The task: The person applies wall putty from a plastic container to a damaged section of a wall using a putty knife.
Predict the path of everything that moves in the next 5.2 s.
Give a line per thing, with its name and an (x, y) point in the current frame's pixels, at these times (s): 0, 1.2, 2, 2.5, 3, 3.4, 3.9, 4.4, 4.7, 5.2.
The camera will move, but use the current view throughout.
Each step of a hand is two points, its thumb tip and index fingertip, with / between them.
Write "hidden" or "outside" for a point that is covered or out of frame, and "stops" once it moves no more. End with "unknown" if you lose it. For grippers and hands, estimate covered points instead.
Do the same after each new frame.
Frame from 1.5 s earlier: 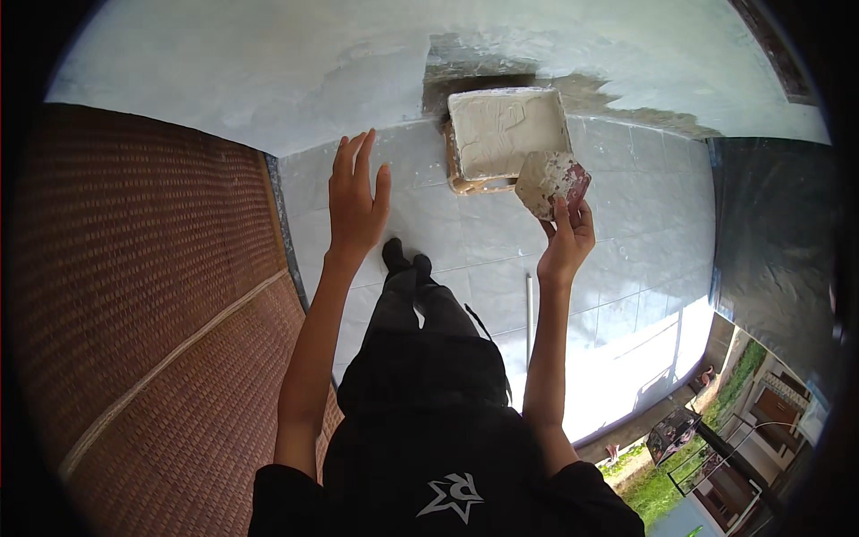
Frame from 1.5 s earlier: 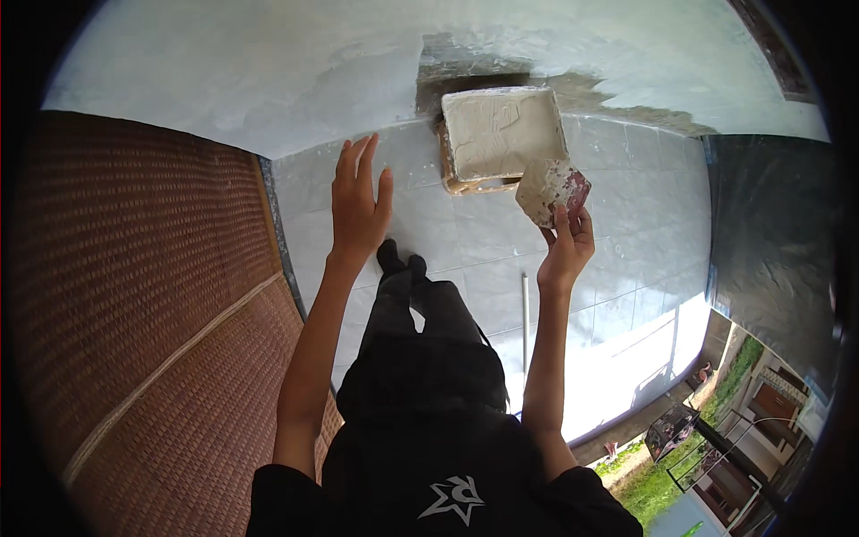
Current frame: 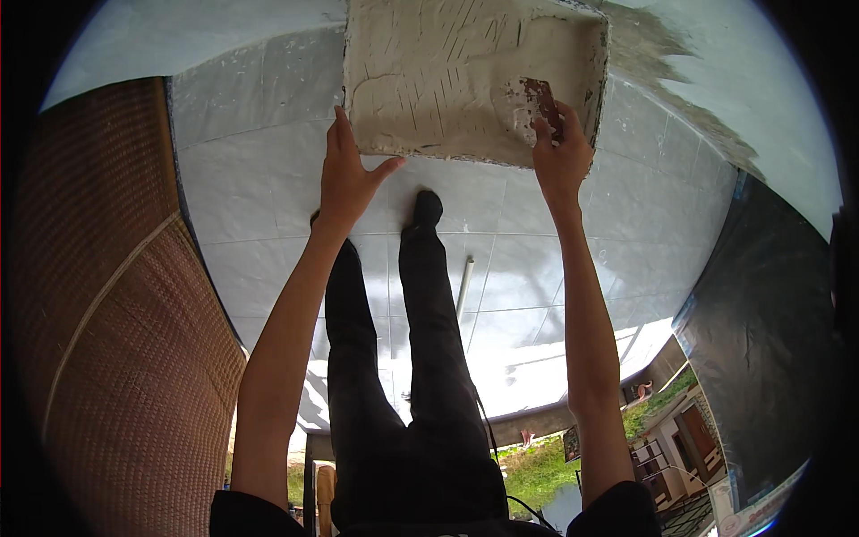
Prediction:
red putty knife: (532, 110) (451, 123) hidden hidden hidden hidden hidden hidden hidden hidden
right hand: (542, 121)/(553, 105) (476, 118)/(463, 100) unknown

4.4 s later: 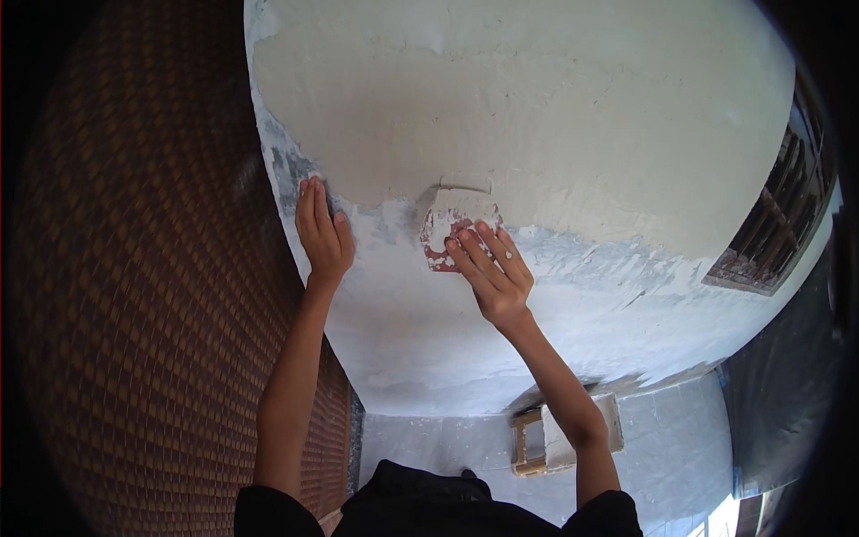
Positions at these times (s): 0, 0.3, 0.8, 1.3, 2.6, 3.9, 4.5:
red putty knife: (460, 228) (450, 241) (471, 248) (476, 220) (466, 211) (473, 189) (516, 195)
right hand: (458, 256)/(450, 243) (452, 267)/(443, 255) (470, 273)/(461, 262) (476, 249)/(467, 236) (468, 240)/(456, 227) (494, 205)/(503, 184) (525, 211)/(536, 193)

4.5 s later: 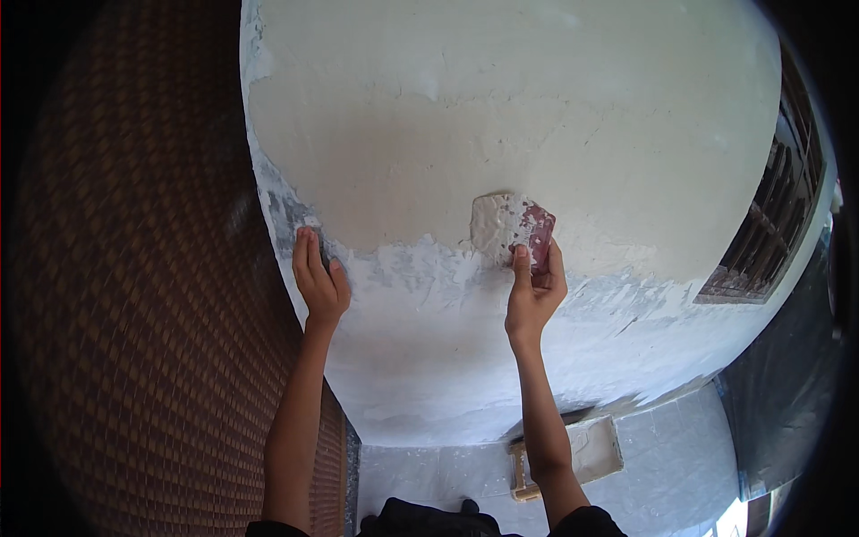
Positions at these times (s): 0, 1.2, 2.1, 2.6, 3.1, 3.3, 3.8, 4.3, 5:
red putty knife: (513, 232) (482, 246) (498, 244) (518, 240) (566, 243) (520, 239) (541, 244) (558, 246) (539, 246)
right hand: (521, 248)/(532, 230) (497, 264)/(505, 244) (511, 261)/(521, 241) (529, 258)/(538, 239) (568, 260)/(574, 245) (535, 257)/(545, 239) (553, 259)/(561, 242) (567, 260)/(573, 245) (554, 262)/(561, 245)

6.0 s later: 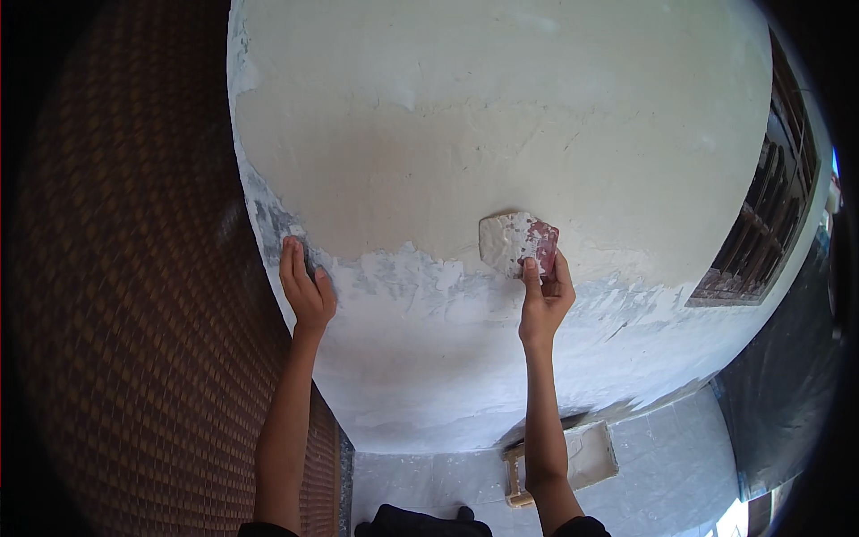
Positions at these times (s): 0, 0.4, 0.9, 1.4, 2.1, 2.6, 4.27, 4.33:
red putty knife: (518, 244) (463, 252) (471, 252) (534, 253) (541, 250) (550, 249) (553, 257) (539, 252)
right hand: (528, 259)/(538, 242) (479, 267)/(487, 250) (492, 267)/(500, 249) (543, 267)/(550, 249) (551, 262)/(559, 246) (558, 263)/(564, 246) (561, 271)/(569, 256) (549, 267)/(559, 250)

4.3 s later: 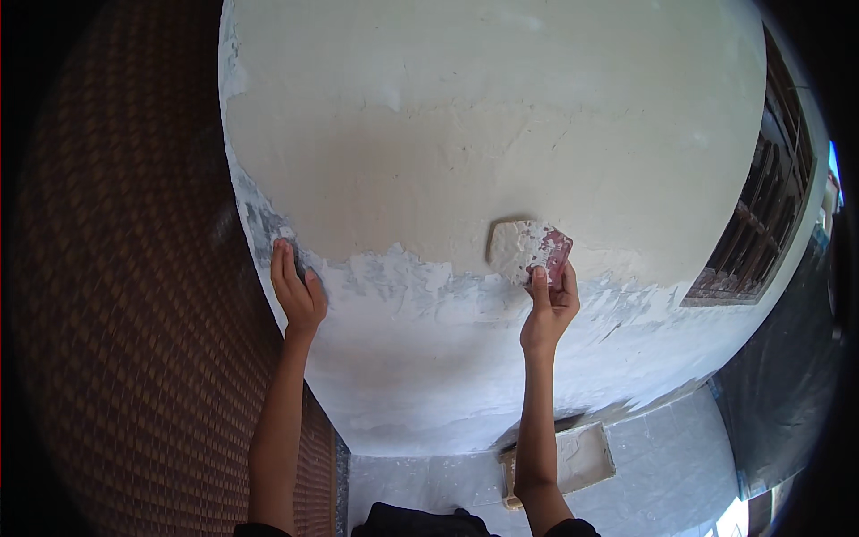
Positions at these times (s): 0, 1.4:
red putty knife: (530, 254) (550, 260)

